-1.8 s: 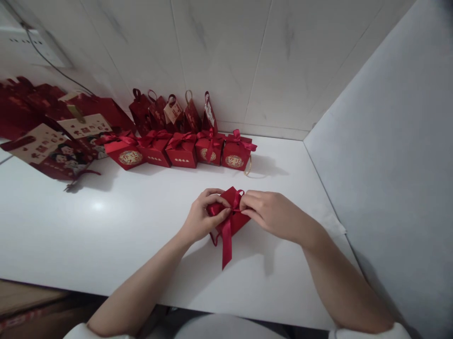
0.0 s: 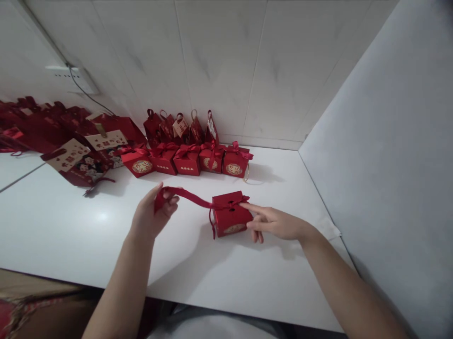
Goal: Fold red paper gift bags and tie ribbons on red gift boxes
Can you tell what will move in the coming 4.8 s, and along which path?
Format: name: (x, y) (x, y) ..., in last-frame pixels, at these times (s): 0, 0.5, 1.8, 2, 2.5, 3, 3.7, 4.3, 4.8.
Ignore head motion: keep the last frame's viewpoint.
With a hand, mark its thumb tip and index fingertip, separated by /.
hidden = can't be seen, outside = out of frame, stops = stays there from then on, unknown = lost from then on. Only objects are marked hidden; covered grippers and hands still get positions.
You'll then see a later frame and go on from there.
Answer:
red gift box with cord handles: (231, 214) (229, 209) (229, 216) (228, 219) (224, 216) (236, 215) (239, 215) (241, 219) (240, 219)
red satin ribbon: (211, 205) (221, 206) (228, 206) (228, 206) (236, 191) (233, 204) (244, 211) (239, 209) (238, 209)
left hand: (163, 185)/(164, 194) (211, 217)/(213, 221) (225, 209)/(223, 209) (216, 202)/(218, 202) (202, 168)/(202, 168) (196, 157)/(199, 161) (241, 230)/(247, 198) (247, 230)/(250, 201) (246, 233)/(247, 202)
right hand: (248, 224)/(239, 203) (249, 199)/(243, 197) (240, 198)/(239, 200) (239, 192)/(234, 194) (257, 158)/(240, 164) (270, 156)/(254, 170) (270, 194)/(261, 210) (255, 201)/(246, 204) (247, 202)/(239, 205)

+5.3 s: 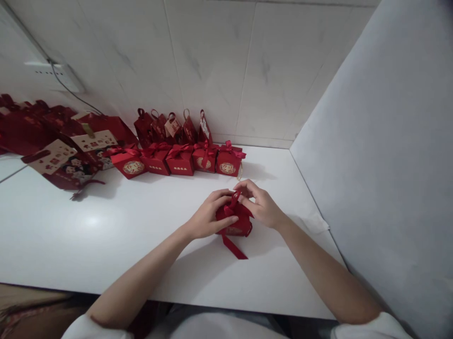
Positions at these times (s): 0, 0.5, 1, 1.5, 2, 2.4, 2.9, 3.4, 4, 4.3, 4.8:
red gift box with cord handles: (234, 217) (233, 214) (231, 215) (229, 220) (230, 236) (229, 236) (230, 237) (220, 239) (221, 238) (219, 240) (215, 252)
red satin ribbon: (233, 206) (233, 206) (236, 208) (232, 213) (226, 218) (224, 227) (227, 219) (230, 233) (225, 235) (226, 235) (213, 191)
left hand: (237, 220)/(239, 200) (225, 217)/(221, 217) (218, 210)/(219, 206) (231, 216)/(230, 215) (230, 238)/(226, 221) (200, 230)/(202, 235) (221, 243)/(217, 259) (169, 219)/(176, 225) (136, 204)/(129, 214) (100, 199)/(131, 198) (216, 176)/(219, 152)
right hand: (240, 193)/(236, 190) (251, 203)/(255, 207) (289, 197)/(280, 206) (243, 212)/(235, 214) (244, 198)/(243, 206) (245, 200)/(243, 208) (255, 194)/(256, 209) (297, 189)/(292, 199) (300, 233)/(272, 256) (298, 208)/(278, 212) (257, 188)/(258, 179)

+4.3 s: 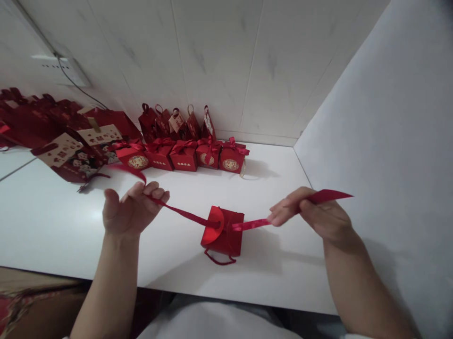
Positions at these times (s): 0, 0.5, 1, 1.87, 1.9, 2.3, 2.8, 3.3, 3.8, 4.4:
red gift box with cord handles: (223, 232) (220, 242) (220, 242) (220, 242) (220, 242) (224, 240) (228, 237) stops
red satin ribbon: (230, 227) (218, 184) (238, 172) (240, 168) (240, 168) (237, 164) (235, 165) (244, 179) (245, 149) (253, 165)
left hand: (107, 190)/(136, 190) (222, 169)/(224, 145) (238, 168)/(240, 170) (246, 162)/(257, 181) (246, 161)/(258, 182) (247, 169)/(241, 195) (235, 176)/(231, 202) (239, 158)/(250, 192) (242, 148)/(242, 165) (253, 164)/(262, 165)
right hand: (302, 202)/(281, 206) (261, 181)/(263, 172) (251, 150)/(249, 156) (245, 149)/(257, 142) (244, 147)/(256, 143) (237, 143)/(258, 133) (246, 138)/(262, 135) (255, 128)/(257, 126) (253, 149)/(255, 158) (267, 141)/(272, 142)

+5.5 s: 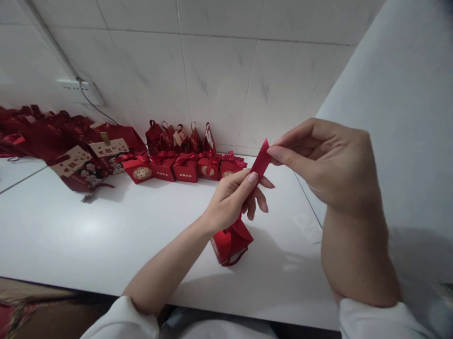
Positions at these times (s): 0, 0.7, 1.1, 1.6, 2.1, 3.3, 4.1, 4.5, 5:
red gift box with cord handles: (231, 241) (237, 235) (236, 233) (234, 236) (233, 236) (229, 229) stops
red satin ribbon: (258, 169) (258, 177) (251, 179) (254, 180) (226, 186) (231, 206) (231, 212) stops
left hand: (258, 172)/(271, 189) (256, 195)/(262, 198) (240, 221)/(241, 216) (235, 228)/(236, 222) (237, 234)/(237, 229) (232, 225)/(233, 221) (229, 224)/(228, 224) stops
right hand: (270, 151)/(278, 149) (264, 157)/(268, 161) (256, 155)/(262, 161) (262, 158)/(267, 166) (244, 180)/(240, 173) (232, 218)/(228, 212) (237, 218)/(238, 217) (238, 216)/(238, 215) (234, 222)/(233, 207)

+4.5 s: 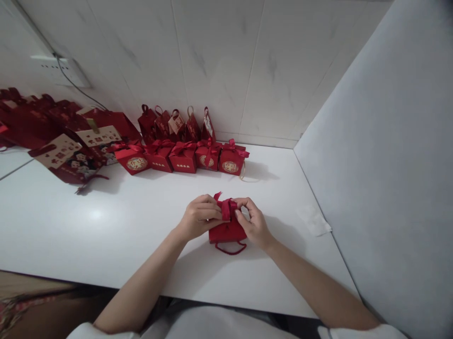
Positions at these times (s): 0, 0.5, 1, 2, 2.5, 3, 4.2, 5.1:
red satin ribbon: (226, 209) (228, 208) (227, 208) (220, 214) (228, 222) (234, 219) stops
left hand: (226, 219)/(225, 221) (228, 220)/(226, 222) (228, 223)/(222, 220) (224, 216)/(225, 223) (224, 229)/(222, 233) (225, 218)/(225, 224) stops
right hand: (237, 210)/(237, 209) (232, 217)/(232, 201) (233, 218)/(227, 218) (239, 235)/(237, 240) (235, 253)/(237, 255) (240, 214)/(235, 222) (236, 221)/(240, 219) (241, 220)/(239, 217)

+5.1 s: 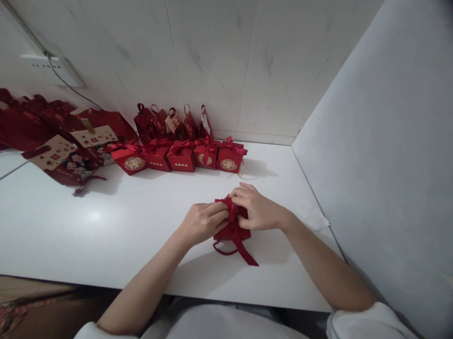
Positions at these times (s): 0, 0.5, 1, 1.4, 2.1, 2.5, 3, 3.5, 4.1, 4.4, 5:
red gift box with cord handles: (232, 225) (233, 224) (233, 224) (234, 226) (234, 224) (233, 224) (233, 224) (234, 224) (230, 221) (229, 220) (227, 217)
red satin ribbon: (233, 217) (232, 218) (233, 216) (233, 213) (235, 208) (237, 208) (240, 210) (233, 211) (232, 215) (231, 213) (229, 210)
left hand: (227, 216)/(223, 219) (226, 215)/(223, 219) (227, 216)/(225, 218) (228, 216)/(225, 219) (227, 215)/(224, 219) (228, 216)/(226, 218) (225, 214)/(223, 217) (226, 218)/(225, 217) (216, 209)/(207, 216) (212, 206)/(201, 216) (208, 202)/(210, 194)
right hand: (240, 217)/(238, 214) (246, 205)/(242, 202) (242, 215)/(242, 213) (244, 209)/(240, 208) (256, 191)/(252, 194) (245, 202)/(244, 201) (255, 198)/(258, 205) (243, 211)/(244, 216) (247, 213)/(258, 222) (247, 214)/(254, 223) (250, 208)/(247, 212)

